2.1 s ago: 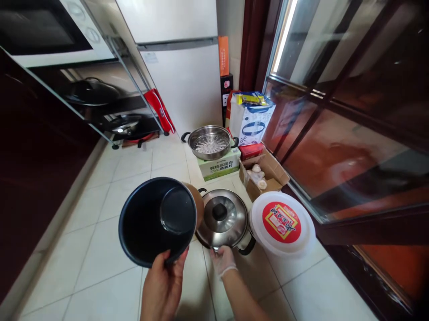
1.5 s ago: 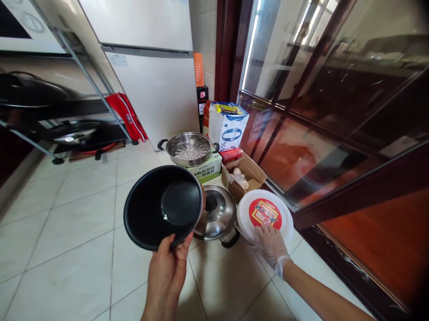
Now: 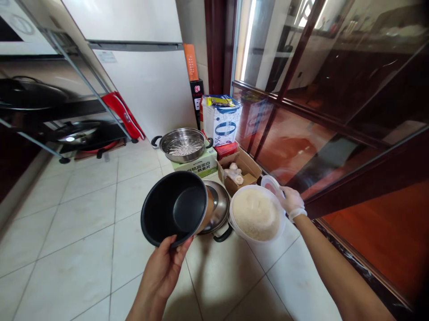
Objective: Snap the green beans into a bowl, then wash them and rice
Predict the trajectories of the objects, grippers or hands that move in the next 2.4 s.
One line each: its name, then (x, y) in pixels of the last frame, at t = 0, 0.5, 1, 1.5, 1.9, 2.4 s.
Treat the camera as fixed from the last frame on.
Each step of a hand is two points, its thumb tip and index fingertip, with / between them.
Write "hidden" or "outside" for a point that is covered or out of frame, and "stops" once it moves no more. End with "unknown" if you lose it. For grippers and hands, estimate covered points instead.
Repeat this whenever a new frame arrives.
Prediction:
black rice cooker inner pot: (176, 210) (183, 219) (191, 221) (206, 221) (214, 225) (219, 226)
clear plastic measuring cup: hidden hidden hidden (259, 206) (262, 201) (244, 205)
left hand: (178, 237)/(179, 229) (181, 248)/(180, 244) (190, 250)/(188, 246) (200, 249)/(198, 241) (206, 248)/(199, 235) (209, 247)/(193, 229)
right hand: (275, 196)/(276, 189) (255, 206)/(252, 200) (255, 209)/(255, 201) (262, 201)/(263, 208) (271, 200)/(265, 204) (252, 206)/(256, 195)

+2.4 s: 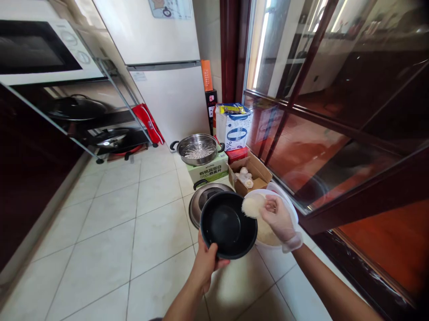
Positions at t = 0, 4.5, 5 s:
clear plastic measuring cup: (253, 207) hidden (267, 205)

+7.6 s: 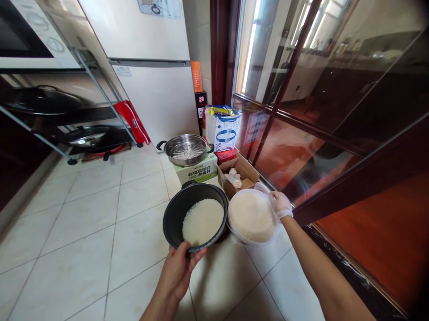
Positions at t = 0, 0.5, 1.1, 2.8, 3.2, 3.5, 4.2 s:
black rice cooker inner pot: (196, 218) (200, 218) (200, 219) (210, 222) (212, 224) (208, 220) (194, 215)
clear plastic measuring cup: (258, 204) (256, 208) (253, 213) (252, 204) (228, 213) (252, 210) hidden
left hand: (191, 243)/(189, 231) (194, 244)/(192, 233) (196, 243)/(193, 231) (205, 245)/(195, 231) (209, 244)/(197, 228) (202, 243)/(195, 228) (189, 239)/(185, 227)
right hand: (270, 195)/(269, 197) (254, 206)/(257, 202) (252, 213)/(253, 200) (258, 203)/(260, 194) (236, 225)/(233, 218) (255, 216)/(252, 207) (271, 203)/(273, 203)

